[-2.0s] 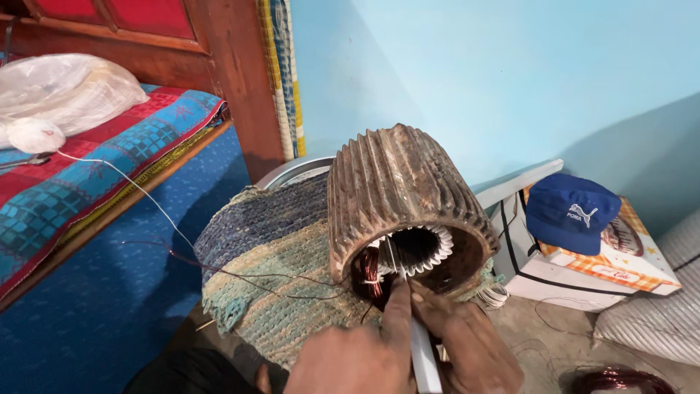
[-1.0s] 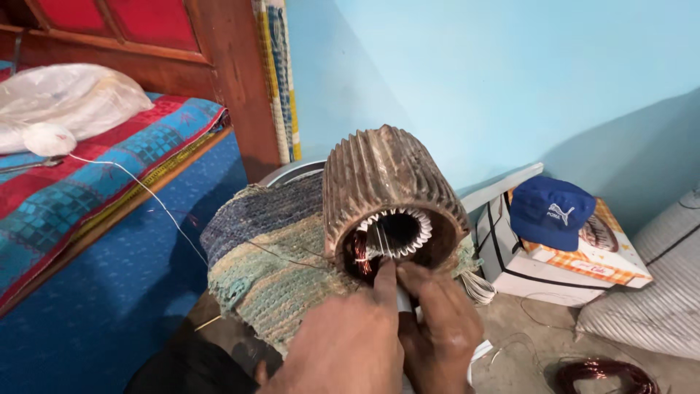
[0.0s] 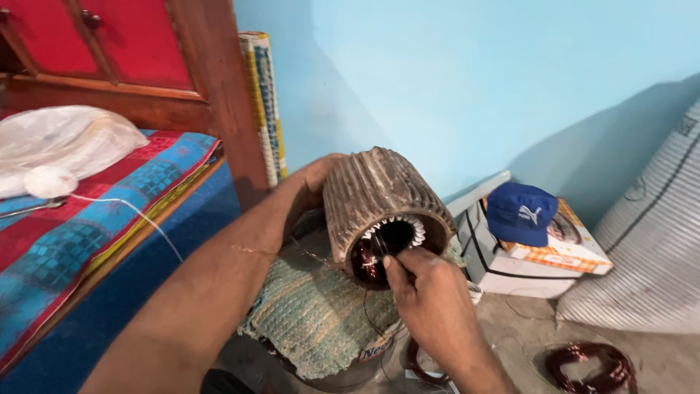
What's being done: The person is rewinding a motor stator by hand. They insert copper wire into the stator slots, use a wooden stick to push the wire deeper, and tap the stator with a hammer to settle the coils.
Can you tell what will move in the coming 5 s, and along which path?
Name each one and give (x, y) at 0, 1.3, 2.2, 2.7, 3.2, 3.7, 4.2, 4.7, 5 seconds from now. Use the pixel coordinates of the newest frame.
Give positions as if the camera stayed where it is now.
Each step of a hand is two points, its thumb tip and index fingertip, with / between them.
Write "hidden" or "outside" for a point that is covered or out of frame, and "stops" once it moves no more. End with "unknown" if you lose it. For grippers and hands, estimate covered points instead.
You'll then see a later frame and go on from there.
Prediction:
white slot insulation strip: (385, 252) (392, 250) (399, 263) (399, 259) (396, 254) (398, 258) (394, 248) (397, 251) (397, 256)
left hand: (366, 167)/(371, 178) (358, 180)/(369, 176) (348, 163)/(361, 181) (343, 171)/(356, 178) (348, 182)/(360, 181) (341, 175)/(353, 187) (342, 178)/(350, 188) (347, 173)/(357, 176) (339, 167)/(354, 177)
right hand: (389, 263)/(398, 271) (368, 307)/(401, 271) (405, 268)/(408, 283) (417, 264)/(419, 257) (362, 282)/(407, 275) (403, 264)/(402, 275) (386, 296)/(403, 264) (370, 281)/(399, 266) (405, 266)/(407, 279)

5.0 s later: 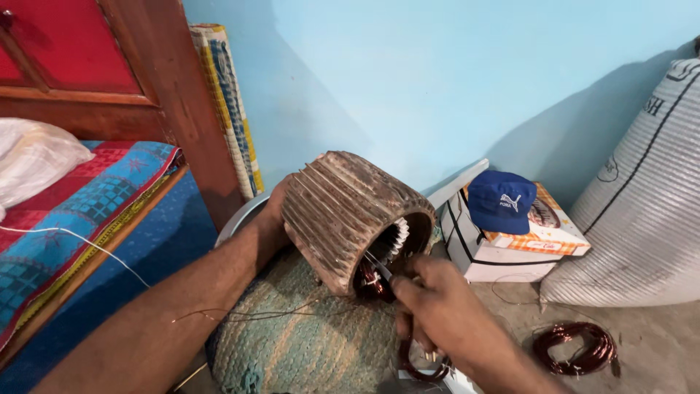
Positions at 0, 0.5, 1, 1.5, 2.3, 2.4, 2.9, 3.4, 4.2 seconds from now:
white slot insulation strip: (383, 270) (383, 260) (379, 261) (380, 264) (376, 258) (373, 259) (370, 261) hidden hidden
left hand: (313, 172)/(331, 182) (305, 173)/(323, 176) (323, 181)/(335, 187) (308, 173)/(328, 181) (318, 178)/(330, 188) (321, 175)/(333, 186) (309, 173)/(326, 183) (308, 176)/(323, 187) (353, 152)/(334, 166)
right hand: (393, 282)/(396, 295) (399, 265)/(402, 265) (362, 295)/(384, 282) (394, 276)/(392, 276) (362, 316)/(387, 279) (362, 294)/(383, 286) (385, 270)/(383, 271) (384, 269)/(382, 262) (396, 243)/(413, 214)

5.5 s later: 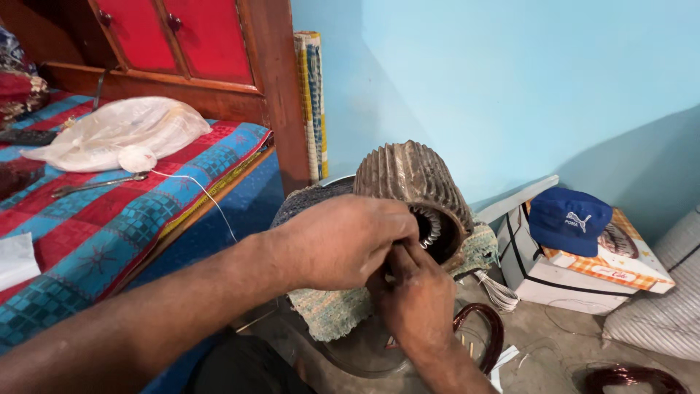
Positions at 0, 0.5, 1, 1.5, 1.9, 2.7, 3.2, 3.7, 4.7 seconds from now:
striped woven mat: (334, 301) (334, 301) (334, 301) (334, 301) (334, 301) (334, 301) (334, 301) (334, 301) (304, 228)
left hand: (392, 250)/(409, 242) (380, 249)/(431, 221) (383, 262)/(408, 242) (391, 257)/(416, 228) (398, 272)/(401, 248) (391, 280)/(391, 265) (388, 276)/(394, 257) (396, 257)/(361, 196) (380, 140)/(384, 160)
right hand: (375, 272)/(386, 251) (374, 269)/(406, 230) (392, 280)/(403, 258) (414, 271)/(409, 251) (404, 270)/(402, 258) (415, 274)/(408, 266) (396, 271)/(401, 254) (406, 285)/(409, 258) (347, 211)/(387, 173)

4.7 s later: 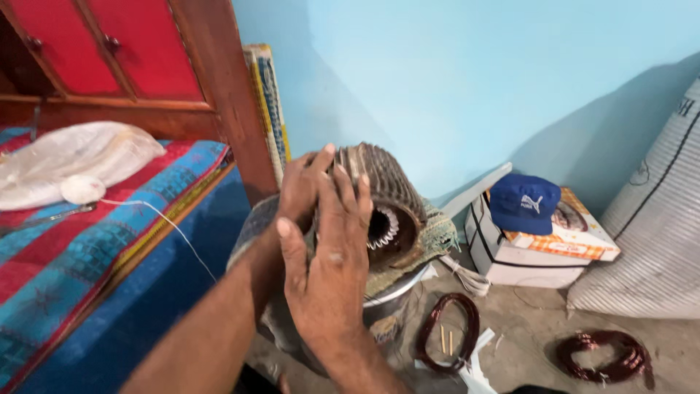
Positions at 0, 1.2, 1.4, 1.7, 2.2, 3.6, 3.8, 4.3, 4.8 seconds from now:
ribbed motor stator: (375, 202) (357, 198) stops
striped woven mat: (268, 241) (359, 307) stops
left hand: (331, 145)/(338, 165) (356, 263)/(348, 223) (353, 264)/(346, 227) (356, 273)/(347, 236) (365, 272)/(354, 246) (359, 286)/(345, 271) (353, 280)/(350, 268) (330, 293)/(322, 257) (353, 300)/(352, 258)
right hand: (292, 219)/(330, 178) (387, 265)/(373, 248) (377, 267)/(365, 253) (372, 263)/(361, 247) (367, 272)/(361, 252) (373, 278)/(377, 262) (374, 265)/(375, 252) (358, 257)/(360, 227) (367, 243)/(394, 206)

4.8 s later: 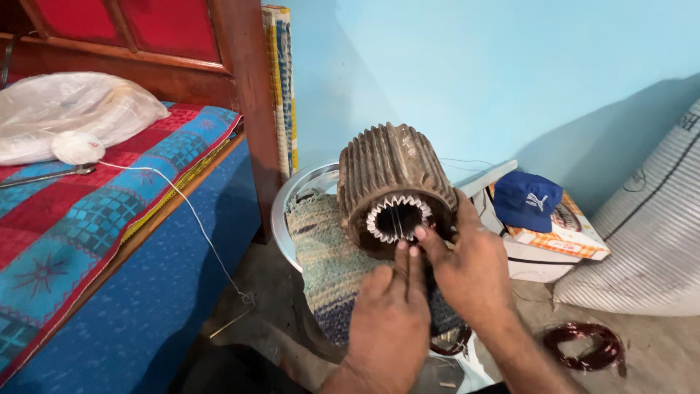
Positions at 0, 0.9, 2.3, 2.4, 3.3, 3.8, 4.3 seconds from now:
small metal-handled hammer: hidden hidden hidden hidden (441, 265) (429, 267) (451, 252)
left hand: (408, 290)/(410, 247) (417, 271)/(428, 241) (397, 276)/(411, 249) (394, 280)/(410, 249) (387, 270)/(378, 241) (393, 275)/(376, 227) (408, 261)/(383, 220)
right hand: (423, 232)/(452, 195) (450, 241)/(464, 208) unknown

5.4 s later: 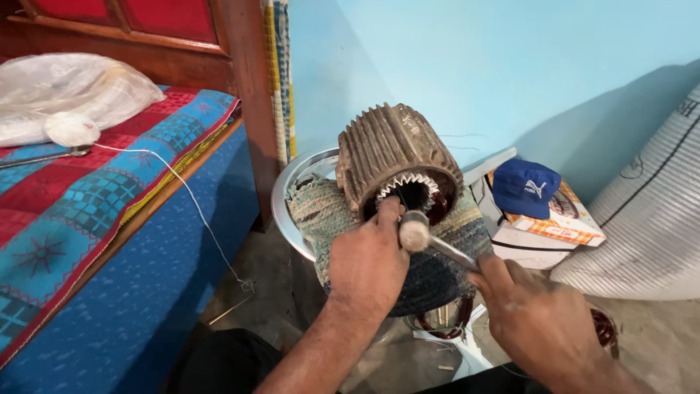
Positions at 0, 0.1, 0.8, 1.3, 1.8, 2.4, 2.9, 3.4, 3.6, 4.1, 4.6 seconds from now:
ribbed motor stator: (398, 164) (398, 164) (398, 164) (398, 164) (398, 164) (427, 171) (431, 183) (433, 174) (440, 170) stops
striped woven mat: (413, 263) (413, 263) (413, 263) (413, 263) (413, 263) (418, 259) (384, 266) (362, 227) stops
small metal-handled hammer: (440, 246) (448, 240) (439, 241) (452, 239) (514, 187) (472, 98) (464, 201) (502, 240) (464, 244) (455, 249) (434, 250)
left hand: (410, 239)/(394, 205) (414, 240)/(394, 205) (406, 246)/(392, 196) (418, 229)/(396, 206) (433, 230)/(403, 196) (452, 114)/(412, 102) (450, 120)/(422, 114) (437, 218)/(404, 141) (439, 215)/(410, 138) (455, 215)/(420, 136) (448, 241)/(443, 147)
right hand: (475, 277)/(489, 268) (478, 276)/(490, 267) (465, 274)/(481, 275) (485, 266)/(499, 253) (504, 215)/(520, 221) (459, 121)/(449, 133) (456, 259)/(443, 240) (515, 298)/(500, 302) (487, 278)/(491, 274) (478, 279)/(480, 281) (470, 282)/(454, 286)

